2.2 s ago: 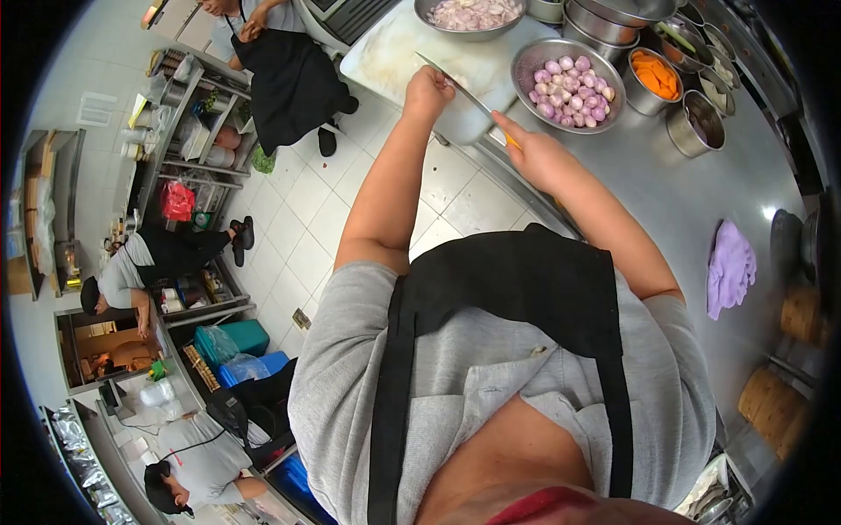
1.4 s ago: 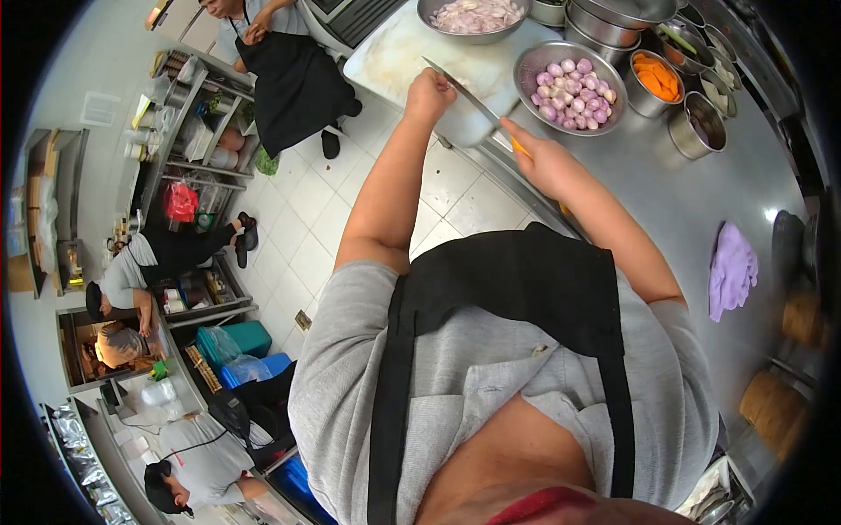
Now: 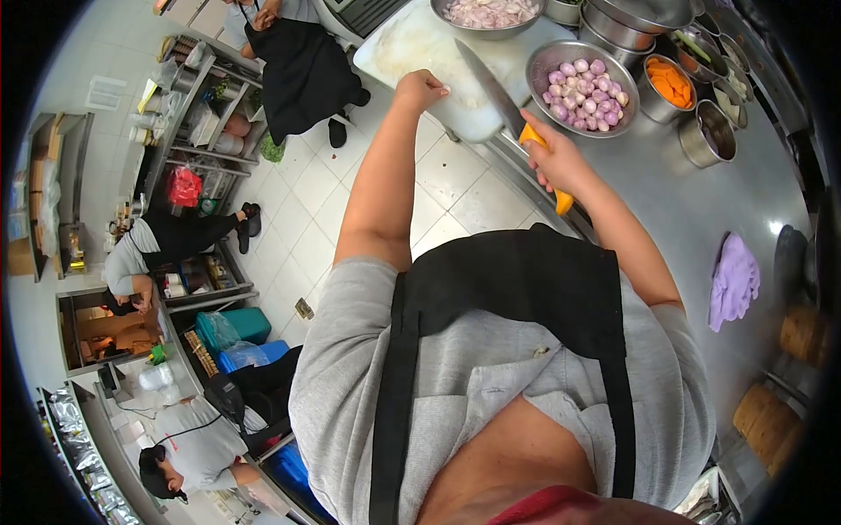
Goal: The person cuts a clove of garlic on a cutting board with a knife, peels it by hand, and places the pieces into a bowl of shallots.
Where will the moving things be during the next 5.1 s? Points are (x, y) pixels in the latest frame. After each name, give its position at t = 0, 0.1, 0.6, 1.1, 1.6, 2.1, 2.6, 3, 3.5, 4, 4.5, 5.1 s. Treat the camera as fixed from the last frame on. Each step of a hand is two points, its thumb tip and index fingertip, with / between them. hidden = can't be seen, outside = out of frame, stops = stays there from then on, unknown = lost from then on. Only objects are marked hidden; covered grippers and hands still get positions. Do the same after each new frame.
large knife with yellow handle: (514, 119) (503, 130) (494, 136) (481, 127) (487, 136) (488, 130) (476, 123) (471, 122) (503, 121) (506, 115) (549, 146) (533, 139)
small peeled shallot, cut into slices: (445, 89) (446, 90) (447, 90) (442, 90) (437, 85) (435, 84) (433, 83) (431, 82) (482, 79) (482, 79) (482, 79) (470, 94)
left hand: (447, 88)/(434, 84) (448, 87)/(436, 82) (448, 96)/(421, 82) (446, 93)/(420, 85) (446, 83)/(415, 87) (446, 85)/(411, 83) (443, 84)/(412, 84) (443, 81)/(408, 83) (437, 72)/(419, 66) (479, 99)/(498, 95) (445, 68)/(444, 58) (447, 63)/(437, 53)
right hand: (529, 142)/(523, 112) (522, 146)/(514, 122) (516, 149)/(509, 131) (497, 139)/(492, 121) (506, 149)/(499, 128) (508, 138)/(501, 119) (494, 132)/(489, 116) (487, 130)/(482, 112) (519, 139)/(512, 111) (534, 150)/(511, 121) (576, 195)/(563, 155) (547, 171)/(549, 136)

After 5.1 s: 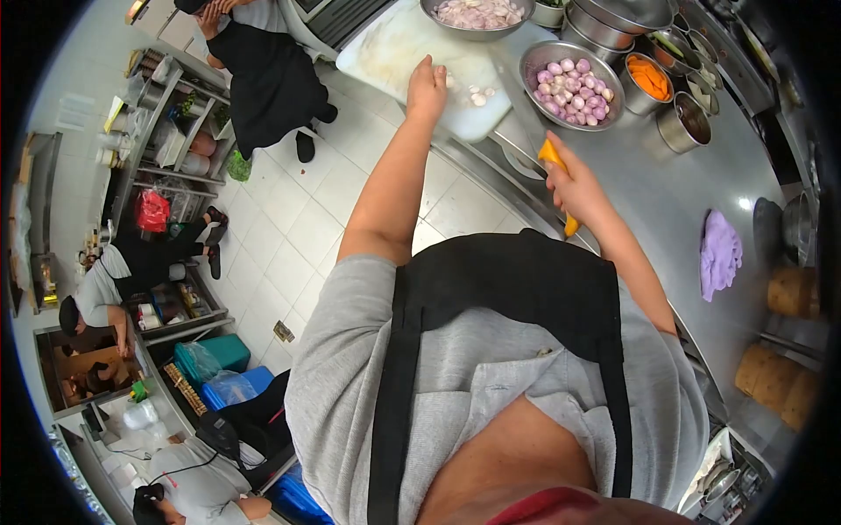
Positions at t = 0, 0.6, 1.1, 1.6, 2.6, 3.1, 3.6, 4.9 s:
large knife with yellow handle: (534, 134) (452, 129) (450, 106) (598, 98) (671, 118) (668, 110) (577, 127) (518, 123)
small peeled shallot, cut into slices: (469, 92) (436, 88) (423, 55) outside hidden hidden hidden hidden
left hand: (440, 63)/(427, 53) (458, 68)/(431, 56) (435, 40)/(413, 28) outside outside (556, 61)/(555, 50) (460, 63)/(451, 54) (450, 78)/(440, 79)
right hand: (550, 164)/(547, 131) (464, 155)/(468, 127) (470, 134)/(468, 104) (627, 147)/(618, 105) (687, 169)/(684, 129) (678, 169)/(681, 128) (604, 167)/(594, 140) (549, 166)/(532, 126)

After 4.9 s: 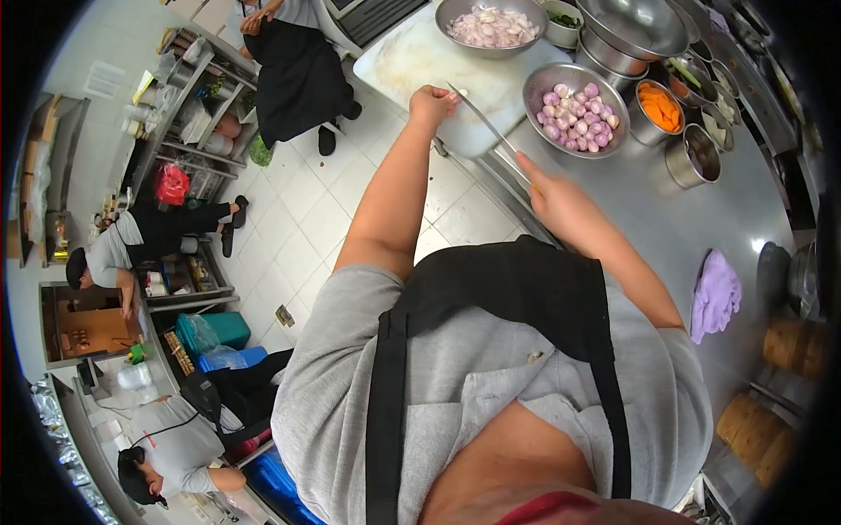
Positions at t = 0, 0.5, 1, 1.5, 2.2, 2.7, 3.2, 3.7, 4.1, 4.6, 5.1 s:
large knife with yellow handle: (510, 146) (507, 148) (510, 150) (514, 153) (512, 151) (515, 157) (500, 140) (516, 161) (517, 166) (513, 158) (513, 159)
right hand: (537, 191)/(524, 149) (535, 188)/(520, 148) (536, 188)/(520, 148) (546, 197)/(531, 156) (538, 188)/(524, 148) (543, 199)/(529, 157) (521, 169)/(505, 133) (535, 186)/(523, 148) (538, 193)/(524, 154) (532, 184)/(519, 147) (537, 195)/(525, 155)

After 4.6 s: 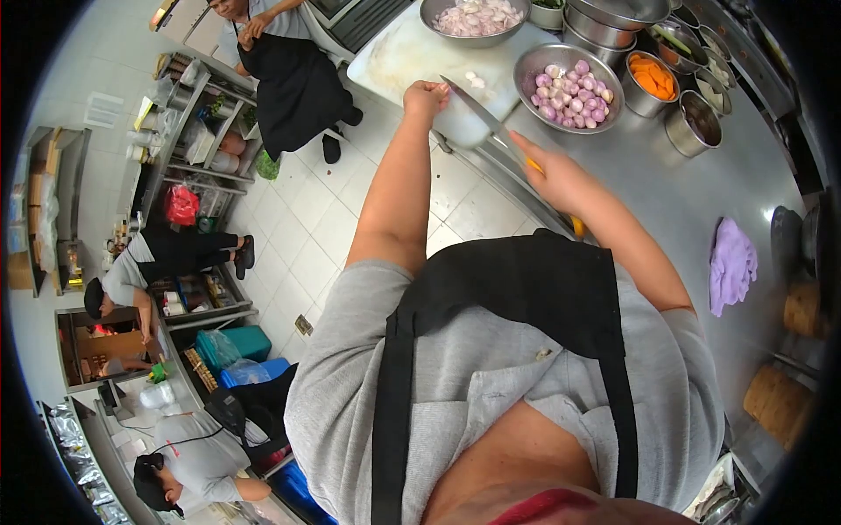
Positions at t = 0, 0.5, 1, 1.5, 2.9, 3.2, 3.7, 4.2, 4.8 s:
large knife with yellow handle: (510, 140) (509, 141) (498, 135) (504, 136) (484, 120) (493, 115) (495, 128) (494, 125) (493, 136)
left hand: (448, 80)/(443, 85) (447, 80)/(442, 84) (448, 83)/(442, 87) (447, 81)/(443, 85) (449, 79)/(444, 83) (455, 84)/(448, 84) (444, 98)/(437, 101) (449, 102)/(434, 101) (453, 102)/(430, 109)
right hand: (532, 165)/(514, 129) (537, 174)/(521, 136) (525, 165)/(510, 127) (528, 164)/(511, 125) (499, 138)/(485, 104) (505, 138)/(501, 105) (506, 140)/(497, 116) (506, 135)/(499, 113) (510, 145)/(503, 127)

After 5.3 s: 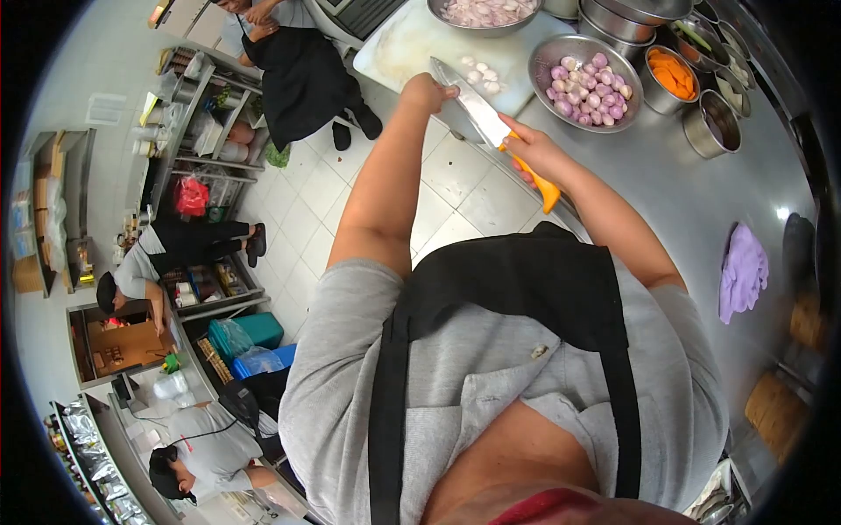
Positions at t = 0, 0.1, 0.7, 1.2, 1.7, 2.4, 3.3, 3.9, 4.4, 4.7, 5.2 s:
large knife with yellow handle: (493, 129) (496, 137) (507, 125) (494, 128) (484, 127) hidden (484, 124) (510, 138) (492, 131) (491, 132) (503, 143)
left hand: (460, 93)/(436, 98) (458, 84)/(436, 88) (453, 88)/(443, 85) (453, 91)/(436, 90) (456, 91)/(436, 89) (455, 84)/(439, 89) (453, 88)/(438, 93) (453, 84)/(433, 89) (453, 85)/(431, 87) (451, 83)/(429, 87) (449, 78)/(430, 85)

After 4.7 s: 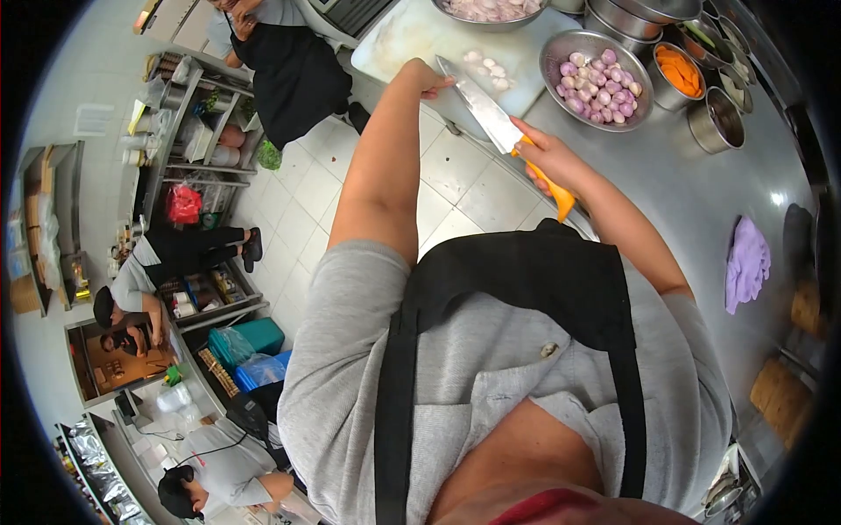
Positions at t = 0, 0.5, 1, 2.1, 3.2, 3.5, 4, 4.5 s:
large knife with yellow handle: (503, 131) (517, 143) (502, 128) (488, 123) (503, 132) (498, 132) (485, 127) (494, 142)
right hand: (519, 143)/(512, 122) (536, 154)/(525, 131) (519, 138)/(513, 116) (501, 133)/(497, 110) (521, 145)/(513, 121) (515, 143)/(508, 120) (501, 137)/(495, 115) (511, 155)/(502, 132)

